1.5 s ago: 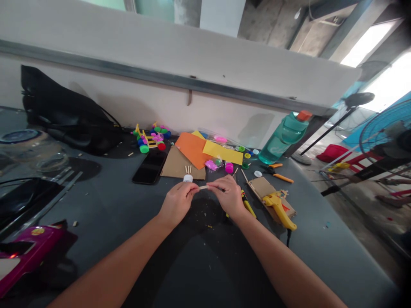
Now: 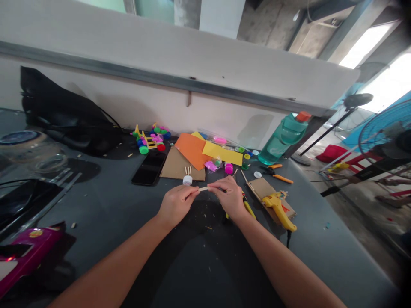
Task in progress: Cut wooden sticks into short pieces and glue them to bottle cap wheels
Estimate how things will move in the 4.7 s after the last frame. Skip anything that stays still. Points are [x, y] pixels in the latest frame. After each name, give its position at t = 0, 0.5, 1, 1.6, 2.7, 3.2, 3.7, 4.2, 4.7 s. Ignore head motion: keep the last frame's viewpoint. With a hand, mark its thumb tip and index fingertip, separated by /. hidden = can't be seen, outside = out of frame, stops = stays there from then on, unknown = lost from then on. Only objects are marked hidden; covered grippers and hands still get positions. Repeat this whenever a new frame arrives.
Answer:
left hand: [198, 192]/[200, 191] [197, 191]/[199, 187] [197, 192]/[199, 189] [196, 191]/[198, 189] [194, 189]/[195, 183] [195, 190]/[196, 186] [196, 191]/[199, 189] [196, 191]/[200, 190] [196, 191]/[197, 180]

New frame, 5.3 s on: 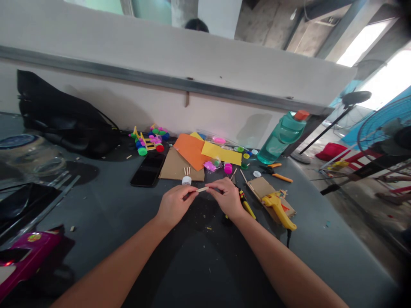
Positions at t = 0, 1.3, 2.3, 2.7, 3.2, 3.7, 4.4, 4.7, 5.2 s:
yellow hot glue gun: [277, 206] hidden [222, 203] [221, 204] [220, 204] [222, 203] [225, 200] [227, 199] [222, 202]

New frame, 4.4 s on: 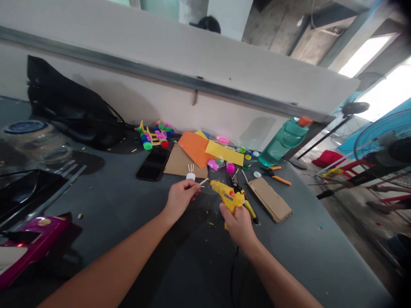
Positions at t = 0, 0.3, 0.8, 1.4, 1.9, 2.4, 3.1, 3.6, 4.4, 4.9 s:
yellow hot glue gun: [229, 197] [231, 196] [226, 199] [227, 199] [229, 197] [231, 196] [250, 190] [264, 201] [278, 212] [278, 212]
single short wooden stick: [202, 187] [202, 187] [202, 187] [202, 187] [202, 187] [202, 187] [202, 187] [202, 187] [202, 187] [217, 183]
left hand: [200, 185]/[200, 189] [200, 185]/[200, 188] [200, 185]/[200, 189] [200, 184]/[200, 188] [200, 184]/[200, 188] [200, 185]/[201, 188] [201, 187]/[202, 188] [198, 183]/[198, 182] [195, 181]/[195, 181] [198, 184]/[198, 184]
right hand: [222, 204]/[219, 205] [223, 202]/[220, 203] [219, 206]/[217, 207] [219, 206]/[218, 207] [221, 204]/[220, 206] [223, 203]/[221, 204] [254, 198]/[246, 198] unknown

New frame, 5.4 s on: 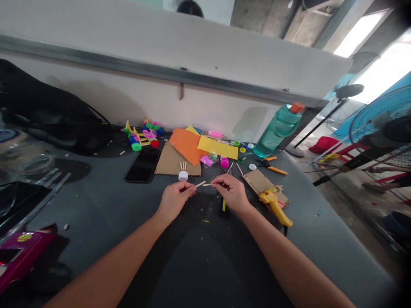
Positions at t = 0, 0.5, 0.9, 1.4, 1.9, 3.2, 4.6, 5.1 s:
bundle of short wooden sticks: [200, 184] [202, 189] [203, 192] [204, 193] [204, 193] stops
left hand: [195, 188]/[196, 190] [197, 190]/[198, 195] stops
right hand: [214, 184]/[213, 185] [211, 184]/[210, 186] [211, 188]/[210, 190] [209, 190]/[209, 191] [210, 191]/[209, 193] [212, 192]/[208, 192] [212, 191]/[207, 192] [209, 192]/[206, 191]

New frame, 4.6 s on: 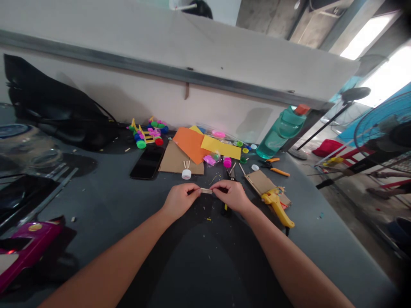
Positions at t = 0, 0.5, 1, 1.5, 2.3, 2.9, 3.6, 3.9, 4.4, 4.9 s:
left hand: [201, 191]/[201, 195] [199, 188]/[200, 194] [200, 188]/[200, 191] [200, 188]/[201, 193] [199, 189]/[202, 181] [200, 189]/[204, 186] [199, 187]/[201, 183] [199, 186]/[201, 183] [202, 189]/[204, 185] [203, 190]/[203, 194]
right hand: [215, 190]/[210, 191] [211, 191]/[209, 189] [212, 189]/[210, 188] [211, 189]/[209, 187] [213, 187]/[210, 186] [212, 186]/[210, 184] [213, 185]/[210, 181] [213, 184]/[210, 181] [215, 182]/[212, 181] [213, 185]/[211, 178]

